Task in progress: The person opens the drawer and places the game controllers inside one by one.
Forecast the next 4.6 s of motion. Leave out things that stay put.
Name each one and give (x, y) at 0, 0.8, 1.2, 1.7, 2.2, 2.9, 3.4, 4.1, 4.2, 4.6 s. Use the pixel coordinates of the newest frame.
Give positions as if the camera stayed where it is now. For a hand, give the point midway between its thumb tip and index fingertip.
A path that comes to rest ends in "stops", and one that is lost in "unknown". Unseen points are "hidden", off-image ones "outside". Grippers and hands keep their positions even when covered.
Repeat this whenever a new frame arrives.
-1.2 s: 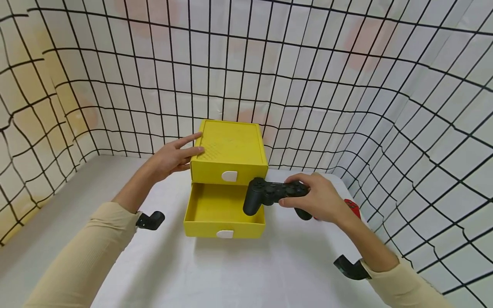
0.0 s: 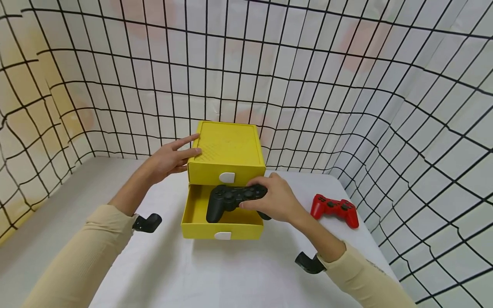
black game controller: (237, 198) (229, 201) (227, 201) (223, 203) (222, 203) (221, 204) (222, 204) (225, 200) stops
right hand: (248, 197) (239, 200) (236, 202) (233, 202) (234, 203) (233, 204) (239, 199) (263, 224) (264, 225) (262, 211)

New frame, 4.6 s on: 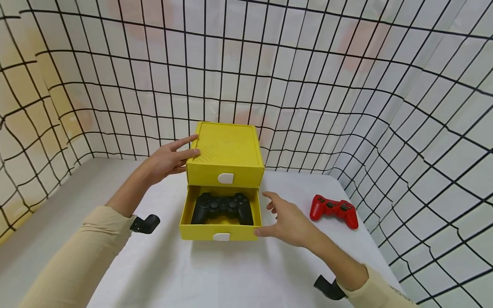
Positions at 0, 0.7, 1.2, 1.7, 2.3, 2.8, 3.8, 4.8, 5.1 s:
yellow drawer with white handle: (221, 233) (222, 227) (223, 219) (224, 209) (223, 200) (224, 196) stops
right hand: (261, 212) (260, 203) (259, 199) (258, 194) (256, 192) (257, 191) (254, 208) (229, 214) (230, 214)

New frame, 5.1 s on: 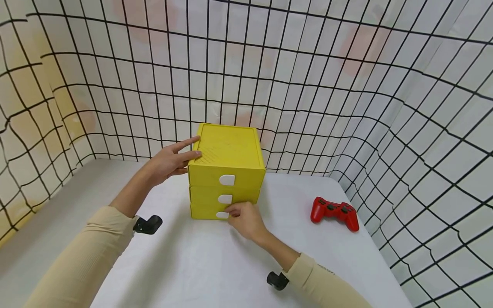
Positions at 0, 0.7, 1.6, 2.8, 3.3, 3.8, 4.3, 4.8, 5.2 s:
yellow drawer with white handle: (222, 213) (221, 219) (222, 245) (223, 252) stops
right hand: (231, 215) (230, 221) (233, 248) (244, 237) (288, 202) (327, 192) (344, 200) (343, 205) (342, 207)

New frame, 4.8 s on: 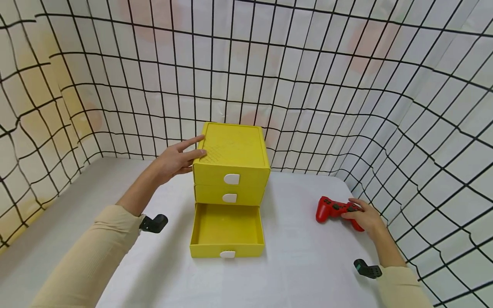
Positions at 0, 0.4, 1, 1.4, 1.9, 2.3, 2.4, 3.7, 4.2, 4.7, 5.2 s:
red game controller: (340, 210) (338, 210) (335, 212) (333, 211) (317, 206) (301, 207) (298, 209) (246, 214) (234, 219) (226, 221) (226, 223)
right hand: (349, 205) (348, 207) (345, 210) (343, 210) (326, 206) (310, 207) (306, 207) (253, 214) (242, 219) (237, 220) (238, 222)

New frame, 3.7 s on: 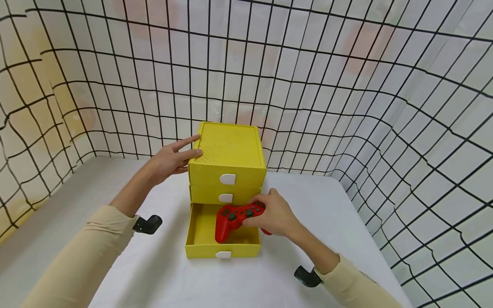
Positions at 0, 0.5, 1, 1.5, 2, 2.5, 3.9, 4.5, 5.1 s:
red game controller: (242, 215) (230, 220) (223, 222) (222, 223) (222, 226) (222, 227) (223, 216) stops
yellow drawer with white handle: (223, 251) (223, 251) (223, 251) (223, 251) (223, 251) (223, 251) (223, 248) (223, 231) (223, 221)
right hand: (249, 214) (238, 219) (233, 220) (234, 222) (234, 226) (236, 228) (233, 251) (233, 233) (232, 221)

